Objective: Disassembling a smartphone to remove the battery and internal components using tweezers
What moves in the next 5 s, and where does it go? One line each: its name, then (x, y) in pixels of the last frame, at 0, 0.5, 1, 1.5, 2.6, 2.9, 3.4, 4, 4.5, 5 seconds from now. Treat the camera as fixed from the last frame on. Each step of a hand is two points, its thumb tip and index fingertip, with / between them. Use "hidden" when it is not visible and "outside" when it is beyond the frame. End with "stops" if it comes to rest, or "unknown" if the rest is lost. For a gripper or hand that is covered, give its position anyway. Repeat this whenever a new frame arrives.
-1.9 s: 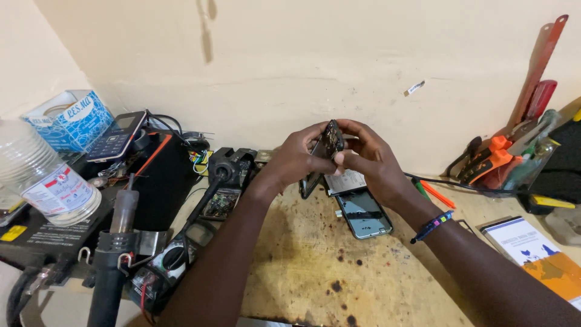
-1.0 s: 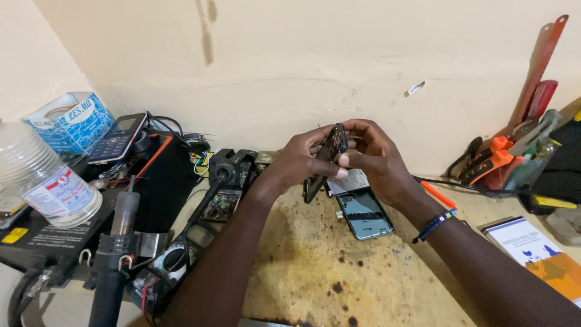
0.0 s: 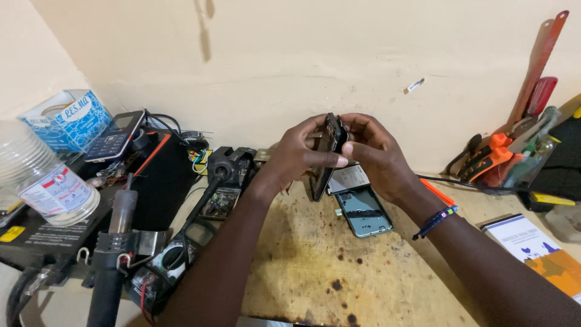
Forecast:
smartphone midframe with circuit board: (323, 153) (316, 146) (315, 138) (310, 135) (316, 147) stops
phone display panel with orange flex cable: (336, 149) (323, 148) (336, 140) (344, 135) (337, 143) (337, 145) (335, 146) (332, 141) (331, 142) hidden
left hand: (345, 166)/(333, 116) (332, 143)/(324, 97) (325, 145)/(321, 96) (318, 138)/(313, 92) (332, 127)/(308, 108) (321, 129)/(303, 111) (331, 130)/(300, 109) (329, 122)/(290, 108) (324, 108)/(283, 112) (313, 103)/(332, 110)
right hand: (343, 148)/(343, 116) (318, 181)/(321, 137) (321, 179)/(327, 131) (327, 173)/(330, 129) (334, 166)/(318, 156) (332, 170)/(316, 158) (332, 167)/(311, 155) (329, 163)/(312, 156) (329, 165)/(316, 145) (342, 154)/(333, 150)

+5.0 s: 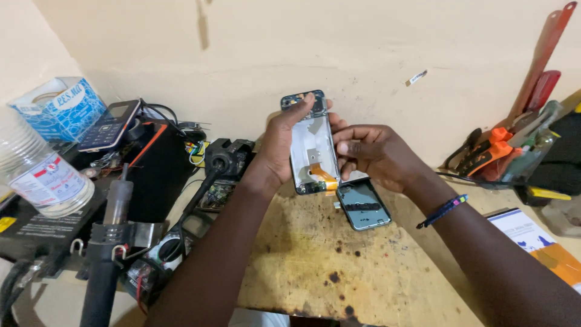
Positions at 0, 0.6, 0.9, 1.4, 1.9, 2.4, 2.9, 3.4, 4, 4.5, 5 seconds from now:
smartphone midframe with circuit board: (310, 144) (300, 140) (290, 133) (331, 172) (334, 154) (333, 151) (326, 176) (318, 147) (304, 140) stops
thin metal needle: hidden hidden hidden hidden hidden hidden (233, 83) (362, 117) (349, 154) (334, 164) (335, 167)
left hand: (312, 96)/(330, 104) (300, 94)/(314, 102) (281, 87)/(300, 92) (344, 135)/(345, 145) (350, 128)/(356, 137) (345, 128)/(350, 136) (324, 133)/(334, 140) (333, 108)/(345, 113) (307, 92)/(327, 108) stops
right hand: (339, 149)/(330, 144) (428, 173)/(426, 178) (396, 163)/(393, 165) (309, 104)/(311, 105) (191, 126)/(191, 121) (197, 129)/(197, 126) (249, 100)/(251, 94) (370, 131)/(358, 131) (366, 150)/(351, 151) (347, 169)/(337, 172) (347, 172)/(341, 178)

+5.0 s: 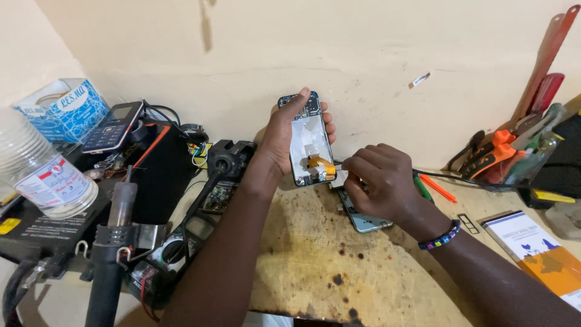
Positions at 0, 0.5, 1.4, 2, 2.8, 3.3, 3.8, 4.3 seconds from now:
right hand: (351, 171)/(345, 177) (344, 173)/(343, 176) (350, 167)/(338, 170) (348, 170)/(337, 173) (348, 171)/(340, 173) (348, 166)/(336, 167) (342, 173)/(340, 172) (332, 167)/(336, 168)

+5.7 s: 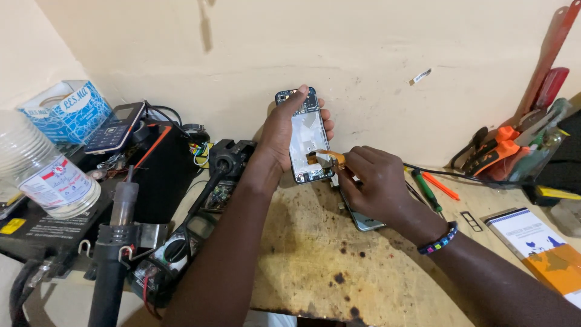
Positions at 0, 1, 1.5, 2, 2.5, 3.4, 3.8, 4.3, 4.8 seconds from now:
smartphone midframe with circuit board: (305, 135) (308, 137) (308, 140) (305, 138) (303, 137) (308, 134) (322, 134) (328, 137) (334, 143)
left hand: (311, 88)/(328, 103) (316, 91)/(332, 106) (318, 93)/(335, 109) (314, 92)/(331, 107) (311, 89)/(329, 104) (312, 86)/(328, 98) (333, 90)/(314, 105) (353, 115)/(333, 95) (364, 143)/(353, 95)
right hand: (337, 165)/(341, 172) (335, 163)/(339, 170) (321, 177)/(345, 187) (326, 180)/(346, 185) (328, 179)/(339, 185) (342, 148)/(331, 155) (342, 151)/(336, 143) (331, 160)/(327, 140) (329, 180)/(324, 143)

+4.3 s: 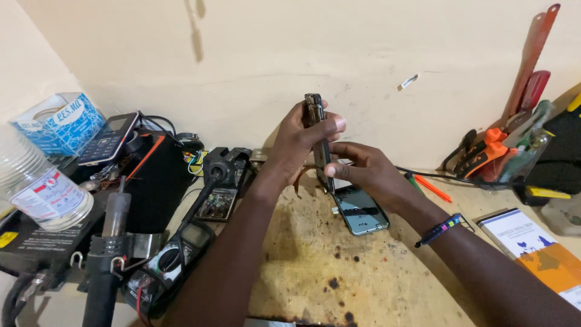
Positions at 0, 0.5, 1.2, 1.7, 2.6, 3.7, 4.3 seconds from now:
smartphone midframe with circuit board: (319, 144) (325, 150) (268, 115) (271, 121) (325, 152) (313, 145) (330, 130)
phone display panel with orange flex cable: (327, 151) (331, 156) (344, 133) (301, 202) (286, 238) stops
left hand: (342, 122)/(323, 102) (353, 149)/(342, 102) (283, 98)/(266, 61) (267, 99)/(289, 66) (322, 115)/(354, 110) (323, 96)/(328, 116) (331, 106)/(330, 99)
right hand: (322, 167)/(319, 147) (321, 187)/(316, 150) (333, 161)/(330, 148) (288, 205)/(315, 212) (364, 136)/(352, 138) (318, 187)/(327, 162) (351, 157)/(343, 140)

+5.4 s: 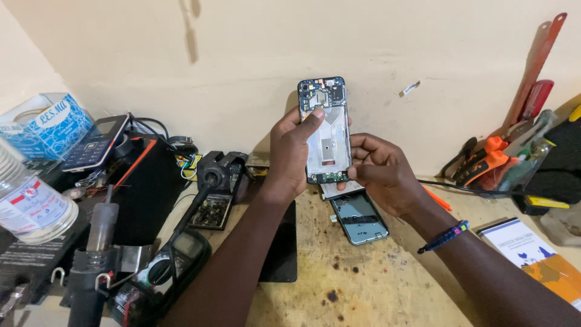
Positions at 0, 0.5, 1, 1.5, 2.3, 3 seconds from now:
smartphone midframe with circuit board: (325, 132) (327, 130) (330, 130) (330, 131) (349, 147) (351, 165)
left hand: (327, 110)/(329, 105) (327, 112)/(326, 97) (336, 113)/(336, 102) (337, 112)/(338, 102) (347, 125)/(345, 150) (321, 111)/(335, 112)
right hand: (347, 172)/(335, 147) (339, 173)/(335, 146) (357, 152)/(338, 147) (356, 152)/(338, 150) (339, 174)/(357, 120) (355, 174)/(334, 161)

